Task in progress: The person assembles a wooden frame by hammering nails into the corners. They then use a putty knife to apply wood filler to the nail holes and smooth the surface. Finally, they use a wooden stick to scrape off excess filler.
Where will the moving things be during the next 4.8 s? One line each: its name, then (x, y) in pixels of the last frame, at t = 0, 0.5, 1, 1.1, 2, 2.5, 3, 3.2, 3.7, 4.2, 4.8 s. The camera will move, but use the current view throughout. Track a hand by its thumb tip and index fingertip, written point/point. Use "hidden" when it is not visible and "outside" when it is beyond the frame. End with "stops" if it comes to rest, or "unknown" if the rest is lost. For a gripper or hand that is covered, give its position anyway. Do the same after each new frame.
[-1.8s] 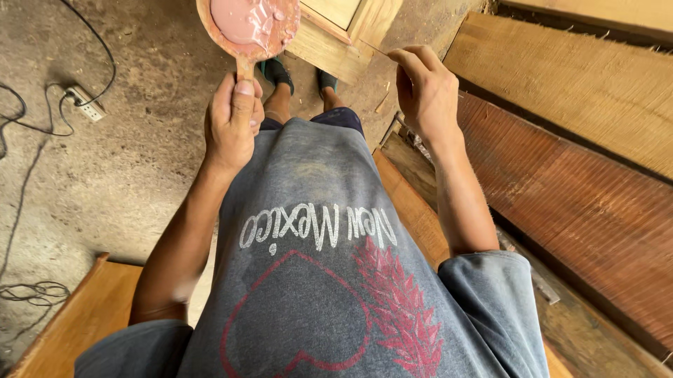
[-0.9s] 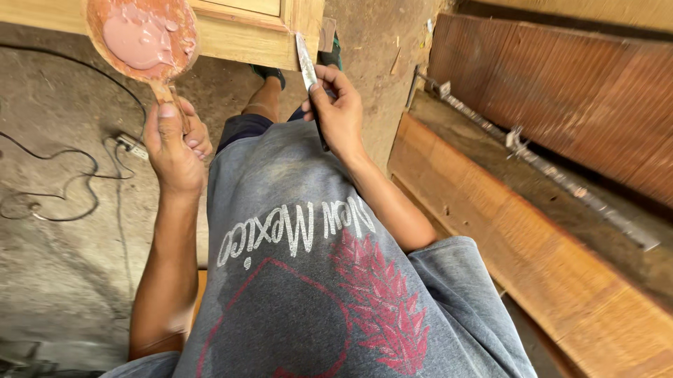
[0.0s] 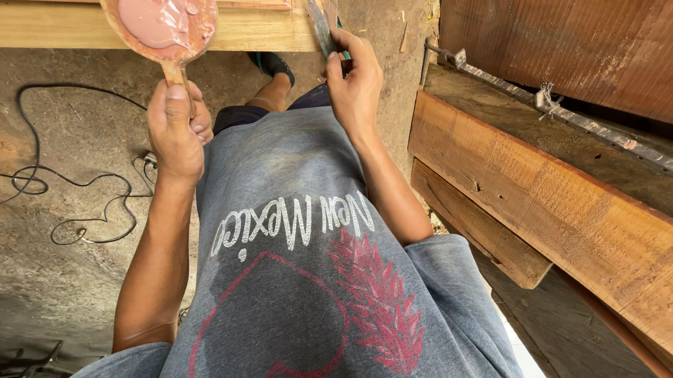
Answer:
round wooden paddle with pink filler: (163, 23) (164, 30) (165, 33) (164, 33) (158, 34) (191, 40) (154, 73) (160, 83) (152, 93) (145, 90) (124, 57)
knife with dark handle: (327, 40) (321, 16) (322, 13) (316, 11) (319, 32) (321, 55) (314, 41) (322, 17) outside (321, 25) (349, 22)
left hand: (174, 86)/(196, 97) (174, 89)/(196, 99) (174, 91)/(197, 101) (176, 93)/(198, 102) (175, 96)/(198, 105) (201, 99)/(220, 110) (168, 123)/(197, 126) (161, 122)/(189, 126) (161, 127)/(187, 132) (158, 127)/(186, 131) (149, 113)/(174, 120)
right hand: (328, 57)/(329, 33) (334, 31)/(325, 8) (332, 23)/(321, 8) (333, 21)/(320, 5) (326, 39)/(321, 26) (330, 66)/(316, 44) (338, 50)/(311, 43) (333, 7)/(340, 23) outside (338, 19)/(320, 19) (360, 3)/(356, 5)

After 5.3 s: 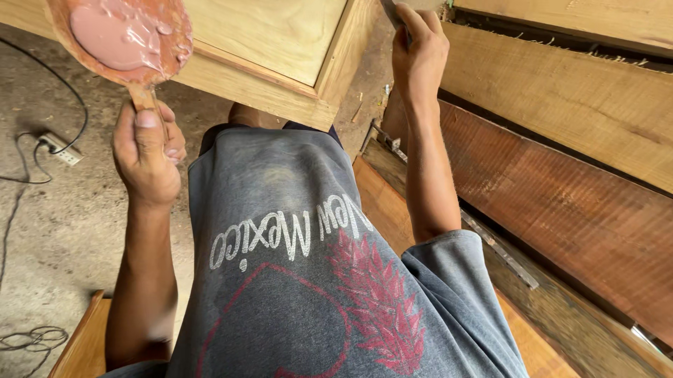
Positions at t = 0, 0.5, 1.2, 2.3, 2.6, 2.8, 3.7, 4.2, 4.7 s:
round wooden paddle with pink filler: (124, 38) (115, 71) (75, 154) outside outside outside outside outside outside
knife with dark handle: (394, 17) outside (325, 54) outside outside outside outside outside outside
left hand: (144, 110)/(170, 124) (152, 139)/(176, 143) (124, 199)/(148, 192) outside outside outside outside outside outside
right hand: (404, 30)/(400, 8) outside (344, 58)/(330, 47) outside outside outside outside (2, 13)/(4, 12) outside

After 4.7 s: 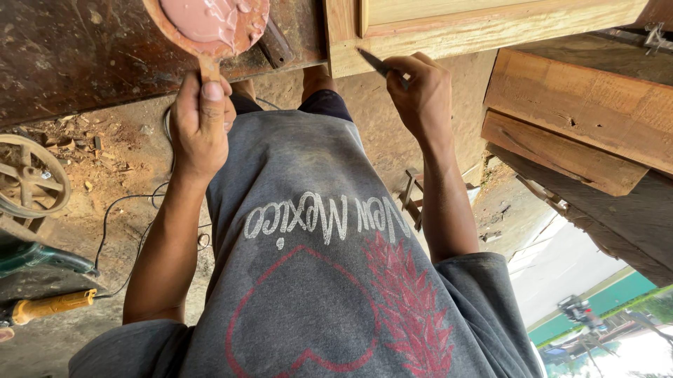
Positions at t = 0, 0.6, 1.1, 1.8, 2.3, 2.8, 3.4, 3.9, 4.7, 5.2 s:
round wooden paddle with pink filler: (207, 23) (224, 40) (180, 89) (189, 77) outside outside outside outside (42, 96) (8, 120)
knife with dark handle: (383, 68) (337, 76) hidden hidden (457, 32) (450, 7) outside outside (140, 108) (180, 101)
left hand: (209, 84)/(225, 95) (223, 96)/(236, 113) (198, 102)/(217, 100) (204, 114)/(224, 121) (284, 67)/(294, 85) (305, 13)/(313, 33) (302, 13)/(305, 37) (283, 40)/(294, 57) (100, 130)/(86, 146) (92, 157)/(64, 156)
right hand: (392, 62)/(387, 57) (348, 76)/(336, 68) (386, 32)/(389, 40) unknown

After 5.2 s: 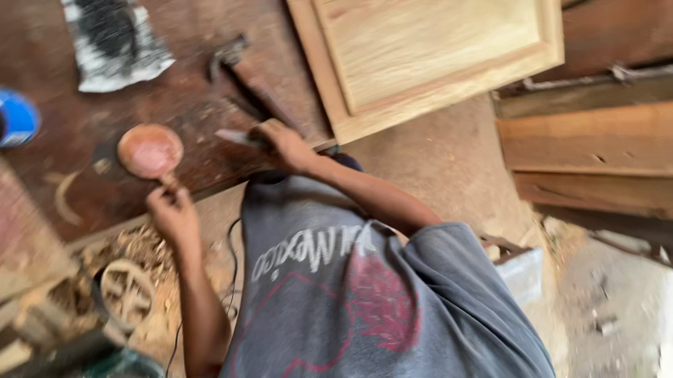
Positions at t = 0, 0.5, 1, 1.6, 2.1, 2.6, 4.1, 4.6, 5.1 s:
round wooden paddle with pink filler: (150, 153) (165, 136) (185, 161) stops
knife with dark handle: (246, 139) (214, 136) (231, 139) outside stops
framed wooden door panel: (433, 37) (433, 37) (433, 37) (433, 37) outside outside (493, 27) outside outside
left hand: (183, 189)/(166, 188) (200, 180)/(184, 179) (184, 192)/(154, 195) (329, 113)/(318, 104) (397, 132)/(383, 131) (490, 101)/(479, 97) (529, 170)/(529, 173) (404, 57)/(385, 50) outside
right hand: (261, 149)/(251, 130) (241, 143)/(230, 126) (240, 147)/(224, 117) (467, 72)/(475, 58) outside/(564, 5) (588, 11)/(581, 20) outside outside outside

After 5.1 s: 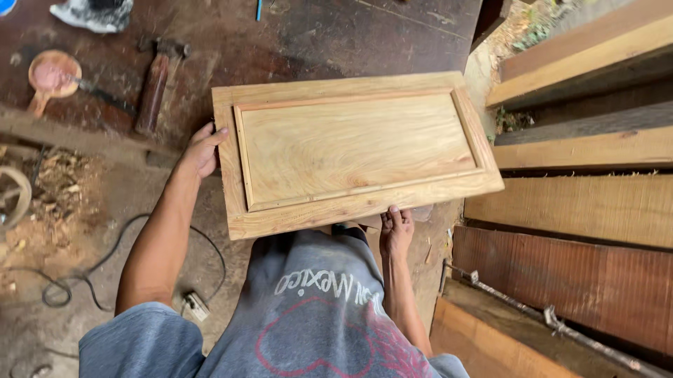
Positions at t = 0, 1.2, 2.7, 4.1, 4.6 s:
long thin wooden strip: (368, 189) (325, 188) (293, 266) (224, 280) (219, 232)
left hand: (227, 129)/(230, 121) (250, 105)/(250, 96) (268, 299)/(266, 286) (237, 346)/(232, 348) (221, 314)/(216, 316)
right hand: (393, 209)/(397, 199) (349, 216)/(346, 219) (328, 213)/(319, 215) (376, 172)/(349, 165) (417, 186)/(395, 176)

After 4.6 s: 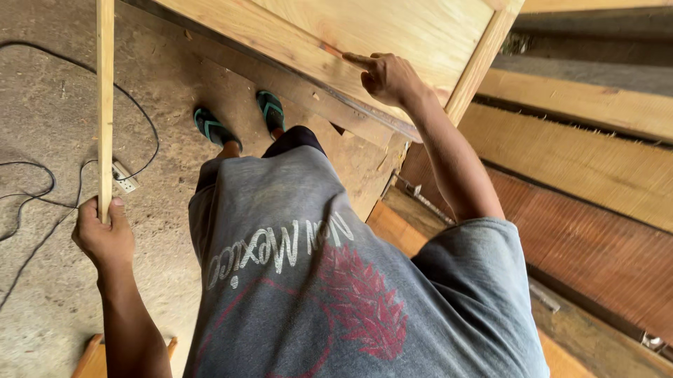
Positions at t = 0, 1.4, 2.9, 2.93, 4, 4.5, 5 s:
long thin wooden strip: (105, 100) (411, 164) (321, 246) (317, 245) (326, 271) (243, 251) (331, 289)
left hand: (116, 205)/(108, 208) (248, 187)/(241, 155) (277, 207)/(277, 218) (278, 204)/(278, 215) (105, 138)/(119, 135) (6, 292)/(10, 292) (124, 344)/(121, 350)
right hand: (377, 76)/(353, 59) (396, 151)/(393, 161) (306, 224)/(304, 224) (304, 223)/(303, 222) (314, 238)/(315, 240) (283, 359)/(285, 334) outside/(356, 363)

